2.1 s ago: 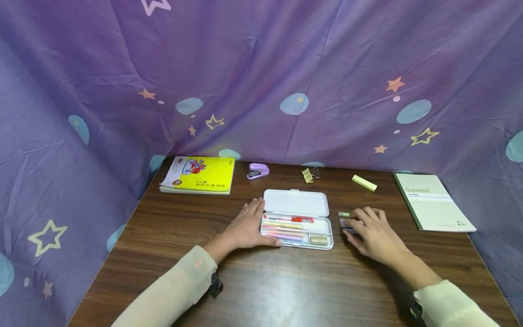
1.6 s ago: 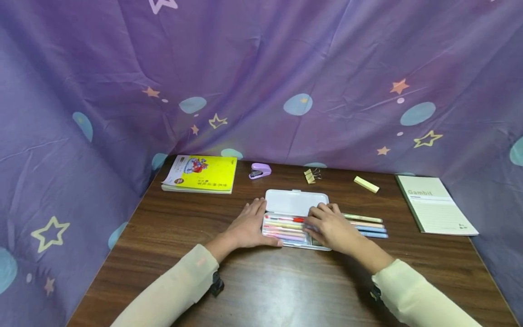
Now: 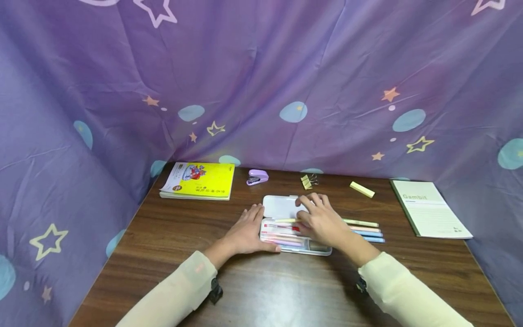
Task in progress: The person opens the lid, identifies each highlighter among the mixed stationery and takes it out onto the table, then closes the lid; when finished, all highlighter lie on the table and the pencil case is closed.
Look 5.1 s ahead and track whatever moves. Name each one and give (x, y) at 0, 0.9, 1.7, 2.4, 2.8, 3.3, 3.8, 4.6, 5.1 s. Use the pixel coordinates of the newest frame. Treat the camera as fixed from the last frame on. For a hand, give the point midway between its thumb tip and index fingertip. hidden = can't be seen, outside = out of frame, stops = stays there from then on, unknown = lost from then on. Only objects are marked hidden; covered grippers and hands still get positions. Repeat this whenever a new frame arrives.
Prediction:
yellow highlighter: (294, 221) (336, 226) (363, 242) stops
right hand: (304, 221) (345, 224) (372, 242) (372, 243) (362, 236) (319, 237) (302, 240) stops

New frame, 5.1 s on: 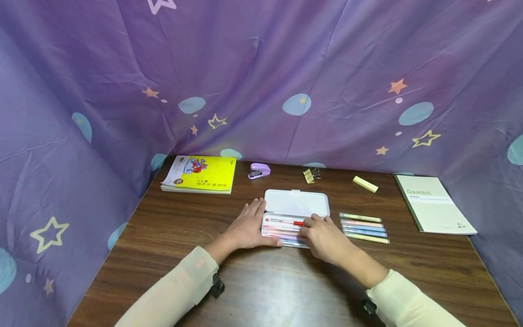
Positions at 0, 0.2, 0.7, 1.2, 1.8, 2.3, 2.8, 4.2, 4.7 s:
purple highlighter: (284, 238) (284, 238) (284, 238) (284, 237) (284, 236) (289, 232) (315, 231) (366, 241) (366, 241)
right hand: (308, 237) (309, 236) (307, 237) (295, 238) (290, 237) (296, 230) (315, 228) (371, 239) (370, 240)

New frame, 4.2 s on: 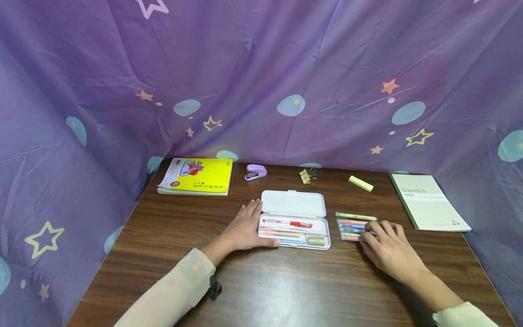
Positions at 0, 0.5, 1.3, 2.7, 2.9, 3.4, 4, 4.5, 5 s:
blue highlighter: (284, 243) (284, 243) (284, 243) (284, 243) (284, 243) (282, 240) (283, 238) (288, 232) (305, 229)
right hand: (367, 238) (366, 238) (357, 236) (297, 241) (295, 240) (286, 238) (286, 238) (292, 232) (307, 225)

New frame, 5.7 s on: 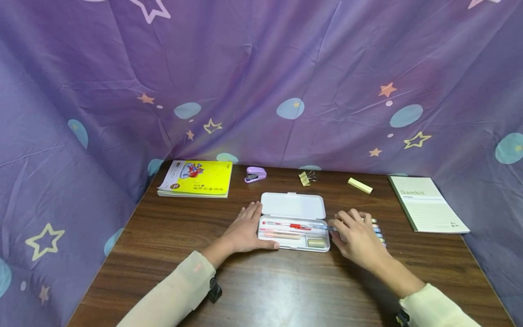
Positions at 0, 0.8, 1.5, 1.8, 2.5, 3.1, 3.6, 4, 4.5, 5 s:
blue highlighter: (340, 230) (361, 242) (363, 245) stops
right hand: (337, 227) (367, 240) (370, 244) (370, 242) (371, 244) (370, 242) (346, 236) (306, 235) (297, 239) (288, 237)

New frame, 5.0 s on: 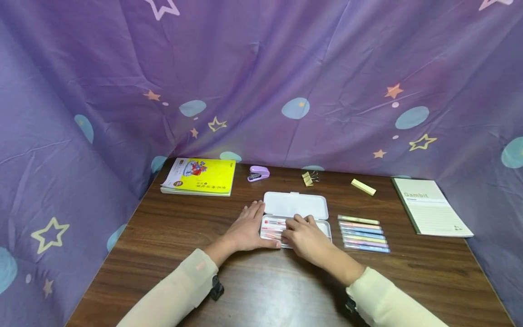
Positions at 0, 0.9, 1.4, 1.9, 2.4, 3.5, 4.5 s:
peach-pink highlighter: (283, 236) (283, 237) (289, 235) (301, 233) (321, 234) (365, 247) (366, 251)
right hand: (291, 237) (290, 236) (296, 233) (308, 232) (328, 233) (372, 247) (372, 249)

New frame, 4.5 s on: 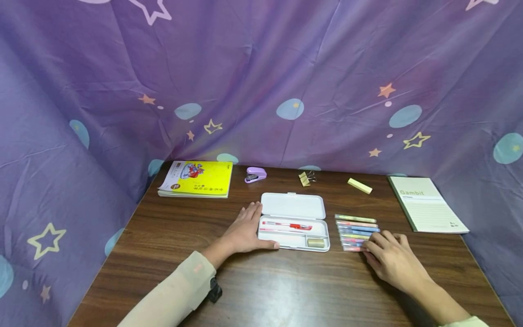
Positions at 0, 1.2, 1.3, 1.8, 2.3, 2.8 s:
right hand: (369, 247) (336, 217) (331, 208) (315, 194) (324, 196) (305, 228)

